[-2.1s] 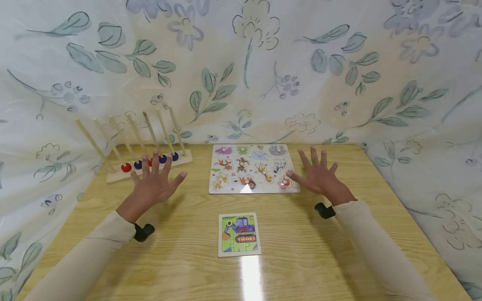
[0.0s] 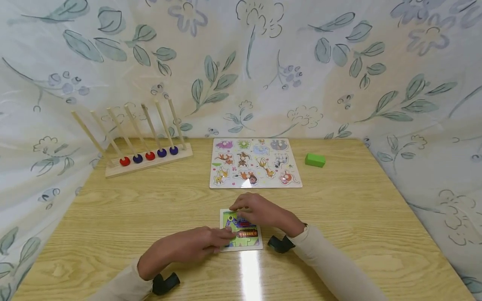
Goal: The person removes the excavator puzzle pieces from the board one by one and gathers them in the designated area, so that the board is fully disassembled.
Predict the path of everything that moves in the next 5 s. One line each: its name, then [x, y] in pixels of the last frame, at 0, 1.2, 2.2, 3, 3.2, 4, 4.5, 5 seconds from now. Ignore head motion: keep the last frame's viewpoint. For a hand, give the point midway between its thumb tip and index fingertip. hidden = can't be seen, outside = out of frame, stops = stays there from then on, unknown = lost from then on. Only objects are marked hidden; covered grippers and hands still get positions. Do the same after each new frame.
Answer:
green jigsaw corner piece with excavator arm: [228, 217] [228, 217] [229, 216] [234, 211] [238, 208] [264, 201] [267, 200] [267, 197]
right hand: [235, 214] [229, 213] [229, 213] [235, 205] [241, 202] [266, 195] [268, 194] [259, 195]

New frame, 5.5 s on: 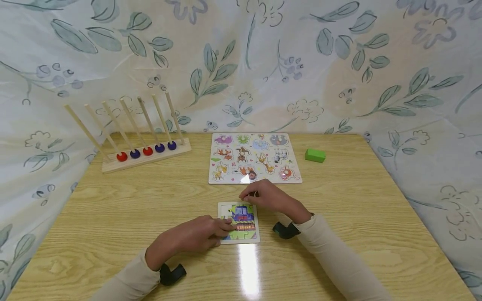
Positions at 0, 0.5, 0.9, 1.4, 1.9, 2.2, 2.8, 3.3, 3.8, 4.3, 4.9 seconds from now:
jigsaw edge piece with blue cab window: [239, 210] [239, 210] [239, 210] [239, 210] [236, 210] [235, 210] [248, 204] [260, 199] [273, 194] [281, 193] [281, 195]
right hand: [244, 200] [233, 207] [231, 211] [230, 211] [230, 208] [233, 210] [247, 199] [259, 193] [274, 189] [280, 189] [280, 190]

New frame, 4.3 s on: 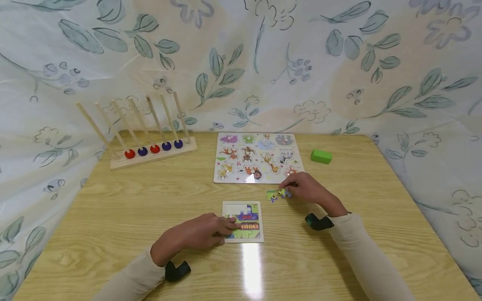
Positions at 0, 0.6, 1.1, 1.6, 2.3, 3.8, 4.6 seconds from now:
left hand: [233, 238] [233, 238] [231, 237] [233, 231] [237, 229] unknown
right hand: [285, 189] [285, 190] [284, 189] [268, 196] [252, 210] [248, 207] [248, 205]

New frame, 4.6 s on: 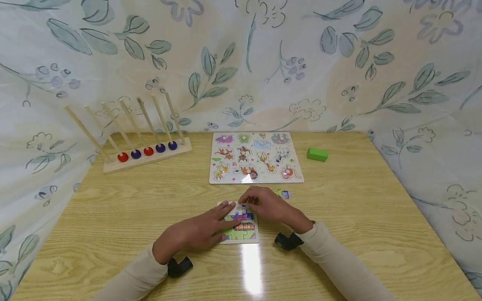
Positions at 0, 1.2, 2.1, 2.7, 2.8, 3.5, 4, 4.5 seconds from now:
green and blue jigsaw corner piece: [248, 207] [247, 208] [258, 204] [281, 195] [285, 194] [298, 195] stops
left hand: [234, 231] [236, 230] [234, 231] [233, 234] [233, 233] [225, 226] [226, 223] unknown
right hand: [244, 205] [246, 204] [258, 197] [282, 190] [286, 189] [300, 191] [301, 189] [302, 187]

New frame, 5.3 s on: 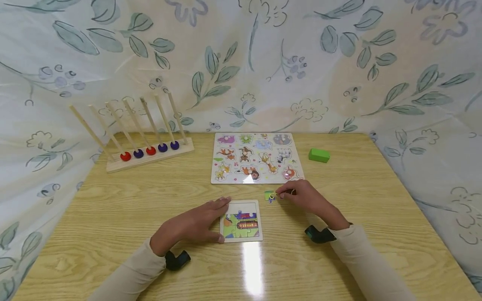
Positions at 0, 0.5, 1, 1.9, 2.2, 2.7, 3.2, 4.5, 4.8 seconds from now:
green jigsaw piece with orange bucket: [228, 222] [228, 222] [228, 222] [228, 222] [228, 222] [229, 220] [229, 220] [269, 203] [271, 211]
right hand: [281, 195] [258, 205] [241, 213] [234, 217] [234, 216] [231, 216] [231, 217] [272, 199] [274, 205]

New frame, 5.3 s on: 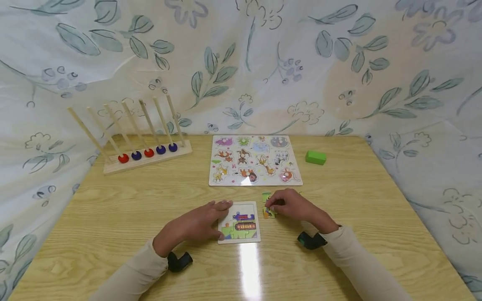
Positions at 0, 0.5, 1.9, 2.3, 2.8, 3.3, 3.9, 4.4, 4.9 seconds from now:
red and blue jigsaw piece with excavator body: [240, 221] [240, 221] [240, 221] [240, 221] [240, 221] [240, 221] [239, 218] [239, 218] [247, 213]
right hand: [271, 209] [273, 207] [241, 212] [242, 211] [241, 210] [239, 212] [240, 210] [238, 215] [247, 209]

